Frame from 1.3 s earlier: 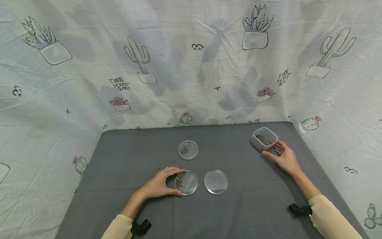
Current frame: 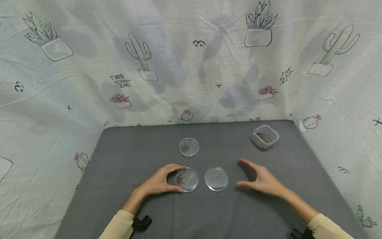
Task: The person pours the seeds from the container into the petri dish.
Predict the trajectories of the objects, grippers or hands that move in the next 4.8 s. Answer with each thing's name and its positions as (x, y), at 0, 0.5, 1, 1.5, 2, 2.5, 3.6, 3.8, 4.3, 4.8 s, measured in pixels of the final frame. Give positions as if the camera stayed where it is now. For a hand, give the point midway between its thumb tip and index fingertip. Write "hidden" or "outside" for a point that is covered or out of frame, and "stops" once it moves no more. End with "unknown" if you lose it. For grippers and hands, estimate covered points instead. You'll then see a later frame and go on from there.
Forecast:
clear round petri dish lid: (217, 179) (217, 179) (217, 179) (215, 179) (213, 176) (208, 173) (192, 171) (190, 173) (189, 176) (187, 178)
right hand: (237, 173) (225, 178) (220, 179) (217, 179) (216, 176) (210, 173) (190, 171) (187, 172) (183, 175) (180, 176)

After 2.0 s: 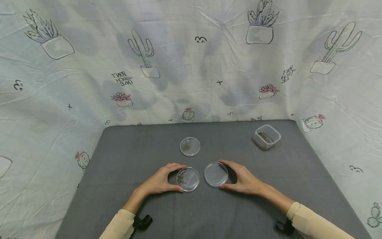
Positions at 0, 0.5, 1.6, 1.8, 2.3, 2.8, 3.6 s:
clear round petri dish lid: (216, 175) (210, 172) (195, 170) (193, 172) (192, 175) (189, 177) hidden
right hand: (218, 174) (213, 172) (193, 169) (189, 171) (186, 174) (183, 175) unknown

